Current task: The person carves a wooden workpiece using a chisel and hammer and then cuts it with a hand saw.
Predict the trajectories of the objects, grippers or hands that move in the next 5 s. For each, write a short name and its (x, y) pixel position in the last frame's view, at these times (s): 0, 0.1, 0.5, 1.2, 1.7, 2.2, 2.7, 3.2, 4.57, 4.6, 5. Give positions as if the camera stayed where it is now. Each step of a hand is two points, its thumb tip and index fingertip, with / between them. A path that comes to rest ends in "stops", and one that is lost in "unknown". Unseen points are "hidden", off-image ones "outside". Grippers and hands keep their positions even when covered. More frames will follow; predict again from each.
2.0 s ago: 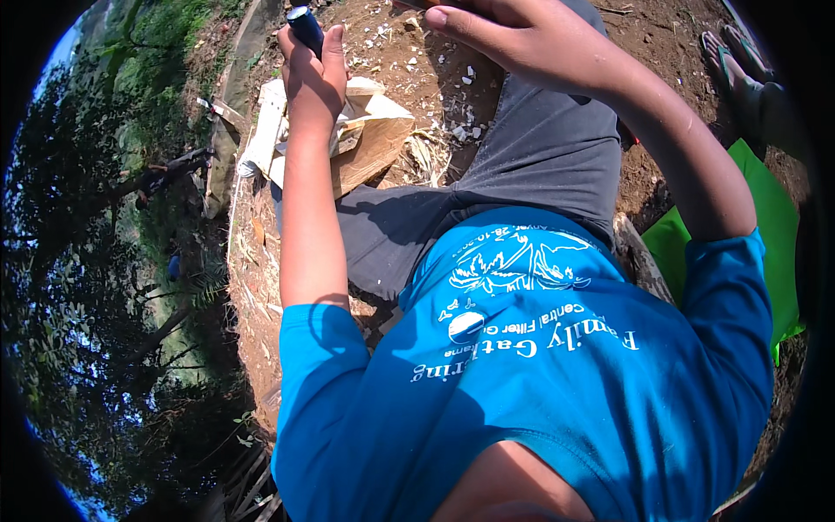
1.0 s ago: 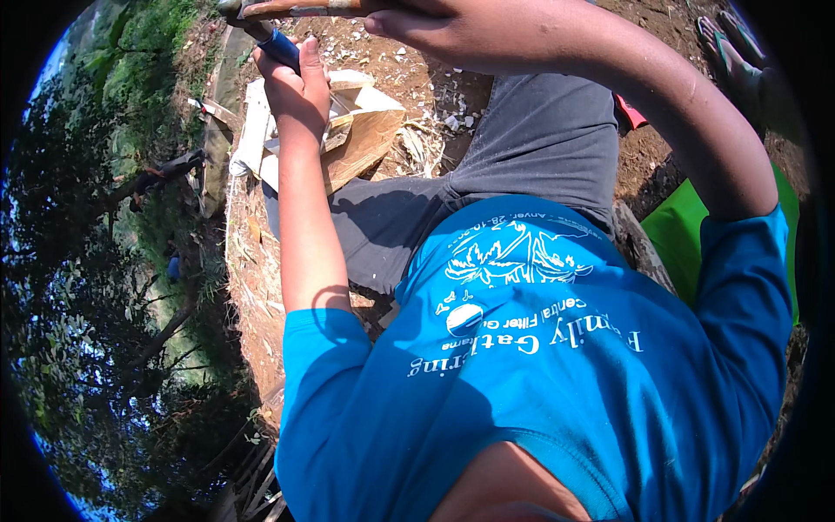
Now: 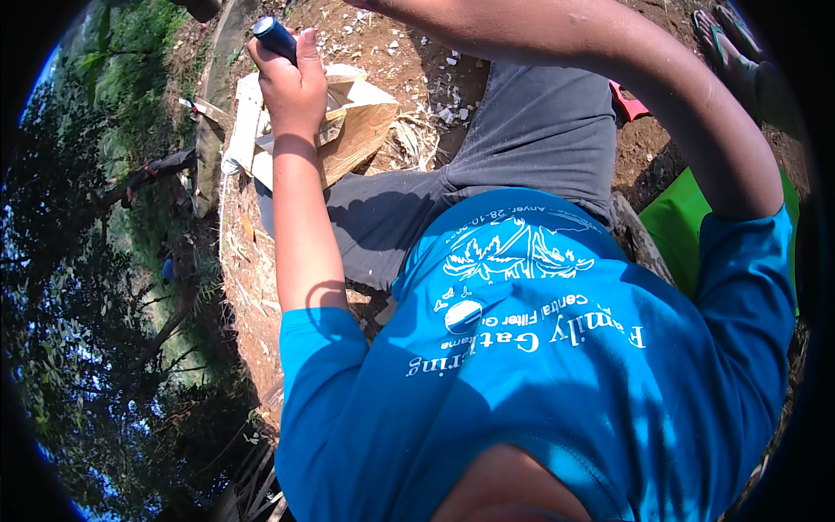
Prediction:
blue-handled chisel: (286, 48) (290, 53) (289, 54) (288, 76) (238, 115) (343, 118) outside outside (309, 40) (310, 41) (295, 52)
wooden-handled hammer: (205, 8) (332, 3) (251, 6) hidden hidden (327, 56) outside outside (317, 15) (317, 17) (310, 30)
small wooden stool frame: (321, 124) (321, 124) (321, 124) (321, 124) (321, 124) (321, 124) (321, 124) (308, 91) (344, 89) stops
left hand: (311, 33)/(287, 40) (315, 37)/(292, 46) (314, 41)/(292, 49) (299, 54)/(284, 58) (211, 101)/(217, 93) (387, 126)/(341, 86) (335, 172)/(307, 173) (283, 122)/(278, 120) (302, 71)/(282, 35) (291, 68)/(275, 38) (297, 45)/(293, 41)
right hand: outside (362, 5)/(389, 13) (363, 9)/(387, 15) (378, 19)/(398, 25) (382, 46)/(376, 45) (383, 133)/(347, 82) outside outside (311, 44)/(297, 25) (312, 49)/(299, 30) (313, 62)/(293, 48)

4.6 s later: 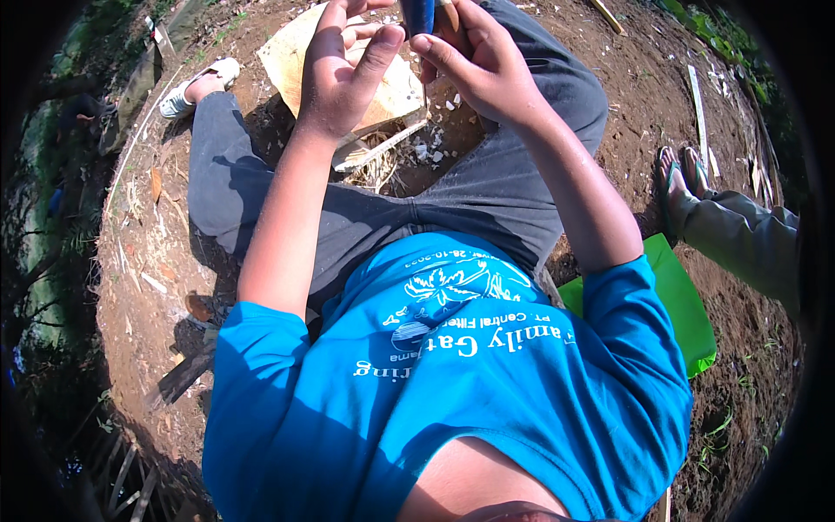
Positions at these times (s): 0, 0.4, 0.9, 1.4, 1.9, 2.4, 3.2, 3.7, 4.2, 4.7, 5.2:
blue-handled chisel: (419, 29) (395, 27) (387, 23) (385, 25) (384, 45) (390, 37) (370, 45) (366, 43) (352, 47) (354, 47) (385, 41)
wooden-handled hammer: (446, 16) (423, 19) (418, 21) (416, 23) (567, 98) hidden hidden hidden hidden hidden hidden
left hand: (389, 40)/outside (415, 25)/(401, 16) (400, 22)/(393, 21) (395, 24)/(391, 22) (380, 28)/(370, 28) (399, 33)/(387, 28) (373, 34)/(361, 36) (363, 35)/(355, 34) (356, 30)/(350, 36) (356, 35)/(350, 38) (387, 33)/(378, 31)
right hand: (418, 38)/(414, 11) (399, 48)/(391, 21) (392, 48)/(386, 22) (391, 49)/(389, 25) outside outside outside outside outside outside outside

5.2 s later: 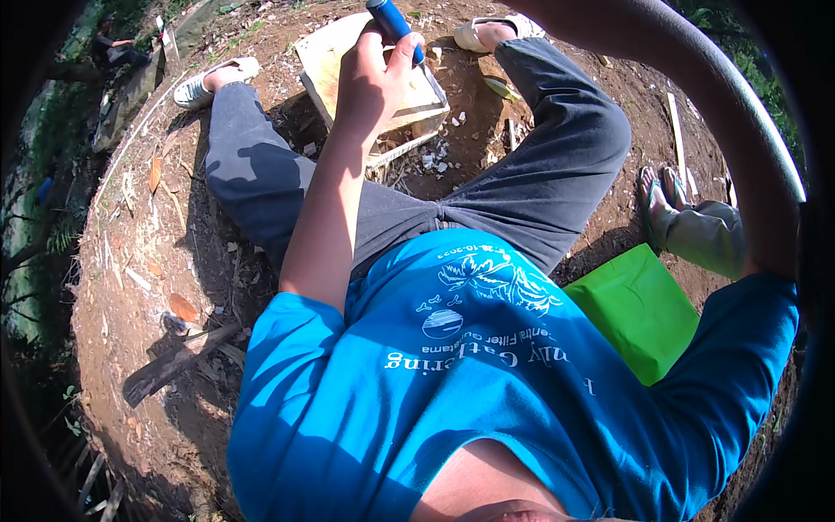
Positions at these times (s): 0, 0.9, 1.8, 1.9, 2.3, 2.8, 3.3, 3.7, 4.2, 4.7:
blue-handled chisel: (411, 47) (391, 48) (396, 53) (403, 58) (382, 49) (470, 117) (515, 111) (522, 114) (523, 126) (521, 123)
wooden-handled hammer: hidden hidden hidden hidden hidden (516, 77) (576, 76) (598, 91) (601, 108) (597, 103)
left hand: (415, 39)/(404, 39) (390, 34)/(382, 29) (391, 39)/(383, 30) (399, 43)/(392, 36) (367, 32)/(360, 23) (480, 131)/(485, 100) (466, 136)/(454, 132) (420, 134)/(425, 147) (416, 137)/(412, 142) (419, 133)/(420, 142)
right hand: outside outside outside outside outside (476, 135)/(495, 104) (543, 101)/(553, 86) (572, 106)/(575, 94) (574, 126)/(578, 112) (575, 120)/(577, 107)

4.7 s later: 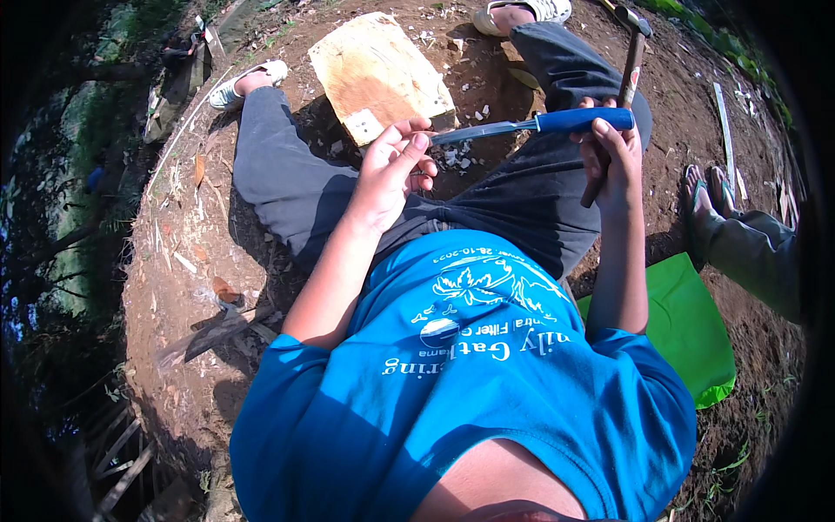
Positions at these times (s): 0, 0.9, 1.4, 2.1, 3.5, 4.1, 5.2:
blue-handled chisel: (536, 124) (546, 108) (554, 114) (566, 117) (523, 74) (508, 84) (432, 8)
wooden-handled hammer: (624, 102) (627, 77) (636, 84) (645, 98) (567, 29) (559, 48) outside
small wooden stool frame: (381, 82) (391, 88) (391, 91) (367, 72) (363, 90) (370, 100) (377, 99)
left hand: (421, 136)/(425, 144) (335, 53)/(318, 44) (343, 36)/(336, 48) (389, 64)/(349, 70) (379, 120)/(355, 80) (368, 140)/(353, 86) (397, 11)/outside
right hand: (596, 122)/(603, 106) (603, 88)/(605, 81) (614, 92)/(610, 92) (622, 101)/(616, 99) (527, 43)/(536, 44) (521, 53)/(525, 57) outside

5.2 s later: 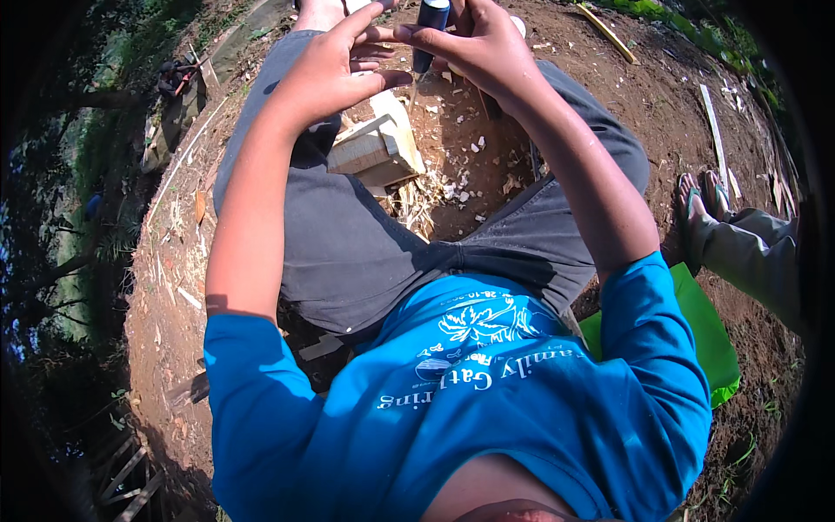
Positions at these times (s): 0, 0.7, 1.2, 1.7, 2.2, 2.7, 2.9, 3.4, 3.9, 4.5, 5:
blue-handled chisel: (424, 52) (376, 25) (358, 28) (377, 28) (400, 30) (403, 24) (400, 23) (393, 27) (402, 31) (406, 38) (406, 40)
wooden-handled hammer: (465, 26) (519, 33) (543, 61) (528, 73) (577, 128) (554, 68) (538, 35) outside hidden hidden (513, 70)
left hand: (389, 56)/(388, 23) (385, 10)/outside (368, 21)/outside (394, 17)/(387, 0) (415, 34)/(414, 14) (412, 35)/(412, 16) (414, 40)/(415, 18) (409, 39)/(406, 27) (410, 42)/(409, 24) (418, 52)/(409, 31) (415, 57)/(403, 35)
right hand: (409, 24)/(428, 15) (494, 15)/(483, 18) (532, 63)/(514, 60) (517, 75)/(499, 73) (570, 63)/(543, 51) (546, 47)/(543, 62) (551, 48)/(549, 53) (547, 53)/(540, 65) (549, 65)/(550, 69) (532, 71)/(535, 77) (521, 88)/(518, 92)

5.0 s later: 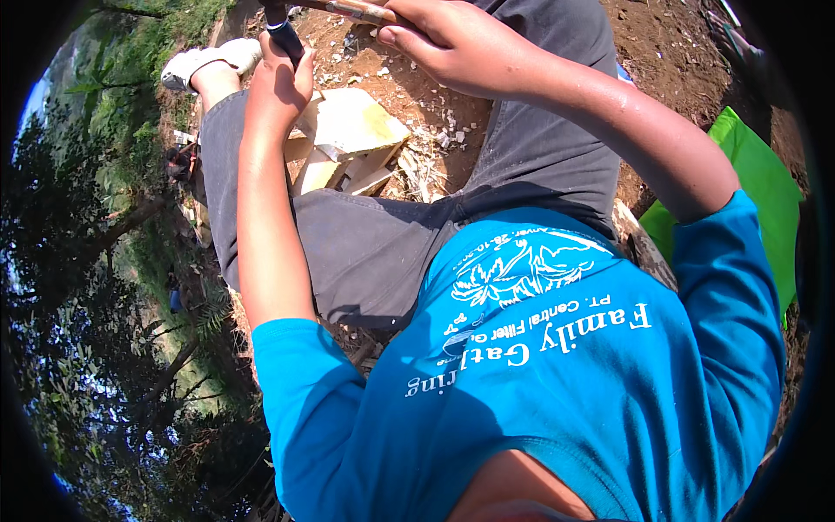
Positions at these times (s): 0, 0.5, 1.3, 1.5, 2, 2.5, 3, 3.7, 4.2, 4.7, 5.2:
blue-handled chisel: (290, 44) (302, 39) (215, 156) (210, 182) (250, 185) (275, 189) (267, 164) (458, 92) (435, 95) (433, 91) (451, 98)
wooden-handled hammer: (365, 12) (398, 28) (435, 51) (455, 69) (444, 84) (422, 100) (321, 113) (438, 62) (414, 62) (418, 48) (441, 60)
small wooden stool frame: (344, 141) (344, 141) (344, 141) (344, 141) (344, 141) (344, 141) (344, 141) (339, 135) (344, 131) (321, 134) (336, 126)
left hand: (310, 51)/(284, 42) (323, 47)/(296, 34) (190, 145)/(177, 128) (159, 206)/(182, 164) (173, 196)/(197, 171) (200, 175)/(233, 159) (232, 145)/(255, 111) (317, 162)/(288, 134) (328, 116)/(264, 93) (293, 142)/(269, 120) (278, 167)/(283, 166)
right hand: (384, 23)/(395, 24) (373, 13)/(382, 4) (430, 79)/(437, 82) (455, 98)/(468, 104) (450, 114)/(462, 117) (423, 129)/(438, 129) (316, 168)/(314, 137) (421, 103)/(439, 93) (411, 109)/(413, 80) (403, 93)/(418, 90) (411, 96)/(432, 99)

